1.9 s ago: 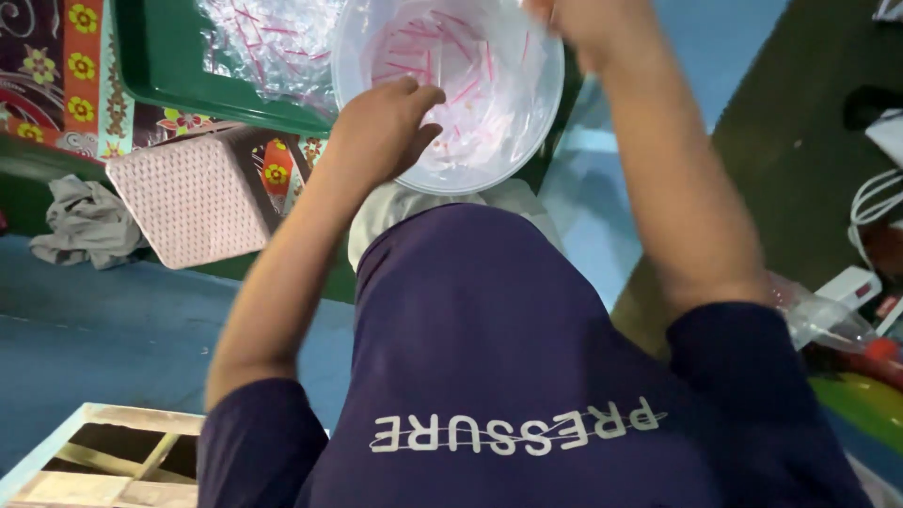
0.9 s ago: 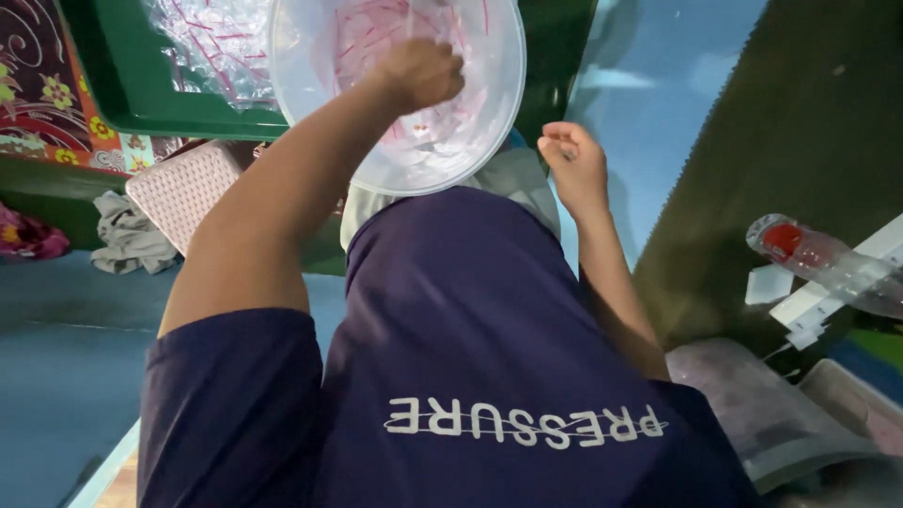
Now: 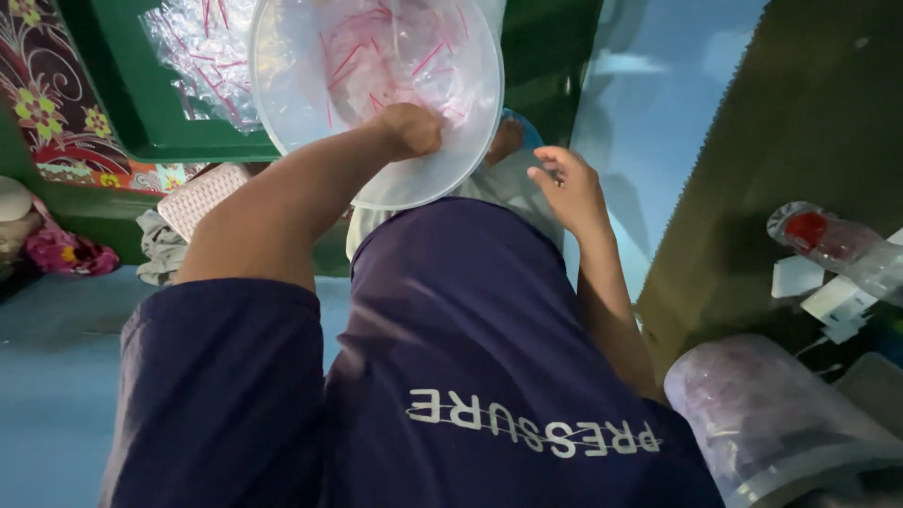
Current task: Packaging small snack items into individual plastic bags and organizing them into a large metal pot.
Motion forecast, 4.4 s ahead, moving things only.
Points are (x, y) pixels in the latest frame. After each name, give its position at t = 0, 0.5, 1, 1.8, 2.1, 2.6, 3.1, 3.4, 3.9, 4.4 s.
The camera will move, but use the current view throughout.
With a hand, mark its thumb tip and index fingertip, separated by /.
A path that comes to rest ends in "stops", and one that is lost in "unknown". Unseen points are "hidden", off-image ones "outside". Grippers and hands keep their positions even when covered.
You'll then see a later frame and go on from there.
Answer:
small clear zip bag: hidden hidden (455, 74) (473, 126) (465, 117) (480, 63) (455, 32) (482, 45) (482, 45) hidden
left hand: (428, 125)/(424, 135) (409, 118)/(419, 123) (429, 67)/(424, 71) (395, 77)/(397, 80) (395, 86)/(395, 87) (435, 145)/(434, 116) (397, 134)/(402, 112) (409, 106)/(447, 117) (365, 83)/(368, 134) outside
right hand: (529, 170)/(538, 154) (529, 146)/(527, 131) (460, 66)/(446, 85) (507, 134)/(488, 132) (495, 136)/(479, 132) (489, 90)/(489, 90) (430, 83)/(407, 76) (427, 151)/(385, 140) (509, 117)/(498, 109) (586, 188)/(582, 185)

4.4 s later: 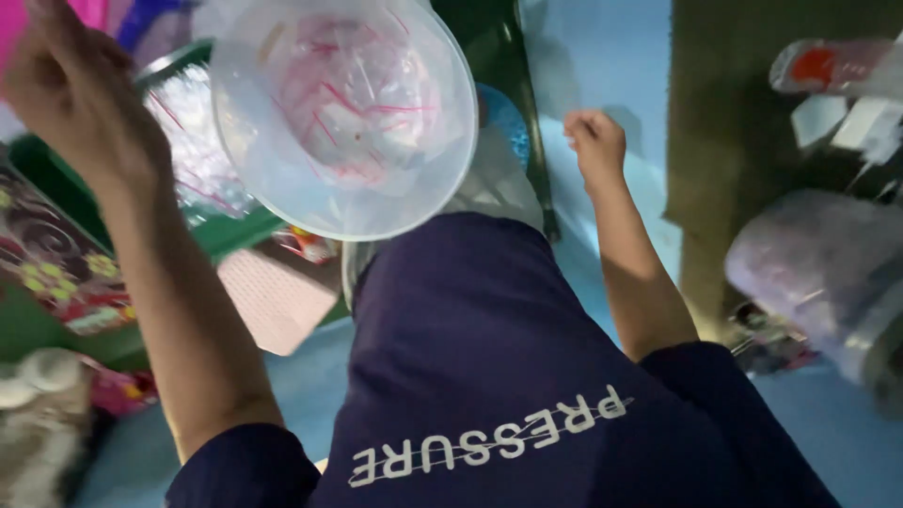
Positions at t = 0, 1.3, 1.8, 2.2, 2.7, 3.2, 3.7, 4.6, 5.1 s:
large translucent bucket of empty bags: (346, 106) (346, 106) (346, 106) (346, 106) (346, 106) (346, 106) (346, 106) (346, 106) (298, 47)
small translucent tub of scraps: hidden hidden (643, 191) (526, 210) (514, 251) (525, 243) (542, 256) stops
right hand: (572, 124)/(567, 123) (669, 234)/(665, 192) (656, 268)/(625, 251) (533, 254)/(535, 251) (492, 259)/(496, 247) (517, 245)/(505, 244) (506, 139)/(494, 141) (515, 121)/(505, 101) (808, 394)/(777, 359)

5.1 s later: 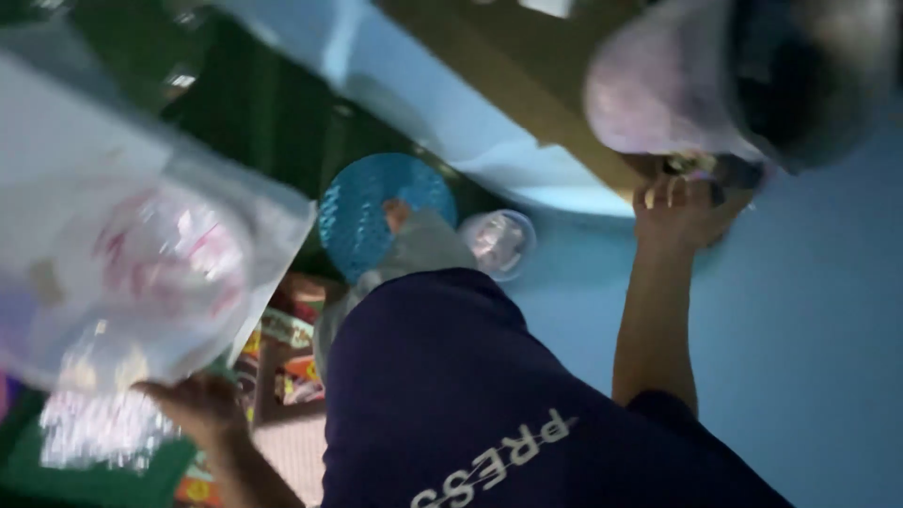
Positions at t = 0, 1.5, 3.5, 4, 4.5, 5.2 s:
large translucent bucket of empty bags: (127, 268) (73, 212) (17, 214) (17, 214) outside outside
large metal pot: (804, 71) (493, 85) (198, 261) stops
left hand: (155, 380)/(194, 391) (9, 256)/(51, 237) outside/(63, 305) outside outside outside
right hand: (745, 183)/(698, 175) (569, 138)/(530, 108) unknown

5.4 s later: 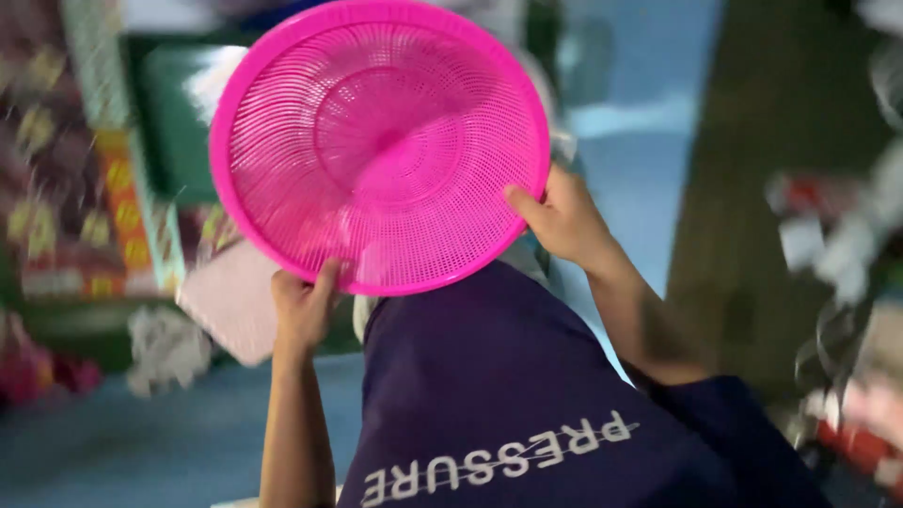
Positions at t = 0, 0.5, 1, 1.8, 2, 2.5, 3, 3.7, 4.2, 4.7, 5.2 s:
pink plastic colander: (381, 144) outside (779, 357) (800, 351) stops
small clear zip bag: (436, 180) (436, 180) (436, 180) (444, 190) (446, 193) (452, 199) (482, 216) (479, 252) (496, 200) (479, 146) (483, 101)
left hand: (332, 267)/(328, 294) (455, 211)/(452, 232) (402, 178)/(402, 177) (425, 175)/(419, 163) (427, 168)/(430, 157) (442, 195)/(433, 187) (470, 235)/(464, 229) (478, 243)/(473, 243) (477, 214)/(470, 202) (448, 237)/(447, 236) (425, 173)/(426, 168)
right hand: (512, 191)/(515, 193) (839, 382)/(859, 385) (749, 384)/(745, 374) (534, 218)/(534, 211) (489, 208)/(503, 176) (458, 184)/(457, 170) (495, 203)/(499, 183) (479, 231)/(480, 225) (515, 181)/(503, 170) (487, 127)/(481, 120) (515, 88)/(512, 81)

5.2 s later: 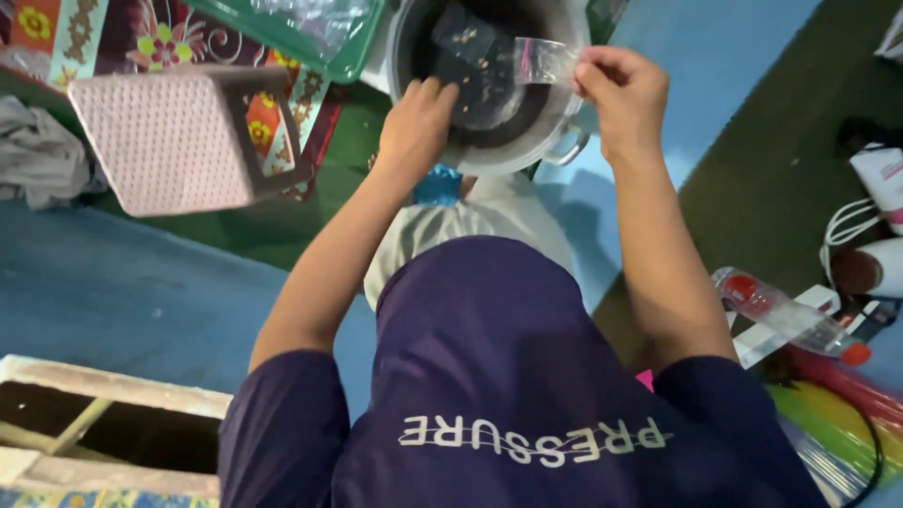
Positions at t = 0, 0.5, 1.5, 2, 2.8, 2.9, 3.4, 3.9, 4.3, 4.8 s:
small clear zip bag: (546, 62) outside hidden hidden hidden hidden hidden hidden hidden hidden
small clear zip bag: (464, 34) (461, 75) (456, 154) (504, 111) (433, 147) (437, 152) (497, 96) (508, 32) hidden hidden
left hand: (444, 109)/(449, 103) (463, 46)/(460, 45) (448, 163)/(445, 162) (518, 142)/(513, 136) (427, 163)/(422, 157) (428, 161)/(424, 156) (480, 127)/(473, 112) (483, 219)/(479, 215) (453, 234)/(449, 232) (390, 46)/(372, 34)
right hand: (583, 67)/(583, 58) outside (480, 163)/(477, 140) (506, 135)/(514, 121) (449, 162)/(455, 164) (445, 155)/(454, 153) (531, 82)/(531, 78) (528, 12)/(526, 13) outside (574, 115)/(582, 114)

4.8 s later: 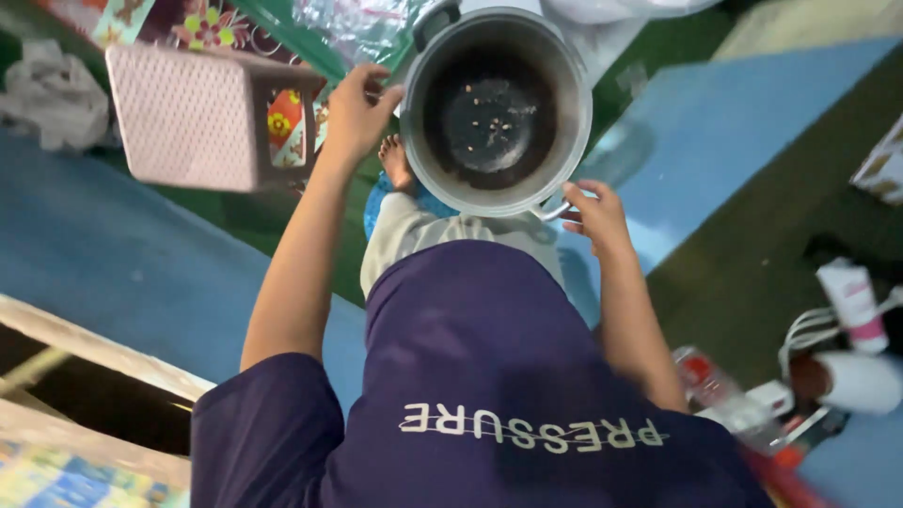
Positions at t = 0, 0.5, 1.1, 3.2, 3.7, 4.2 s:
left hand: (403, 90)/(390, 75) (396, 92)/(393, 87) (404, 132)/(400, 125) unknown
right hand: (567, 184)/(576, 183) (618, 131)/(613, 131) (617, 93)/(614, 78) (519, 253)/(527, 253) (526, 258)/(527, 259) (526, 249)/(530, 252)

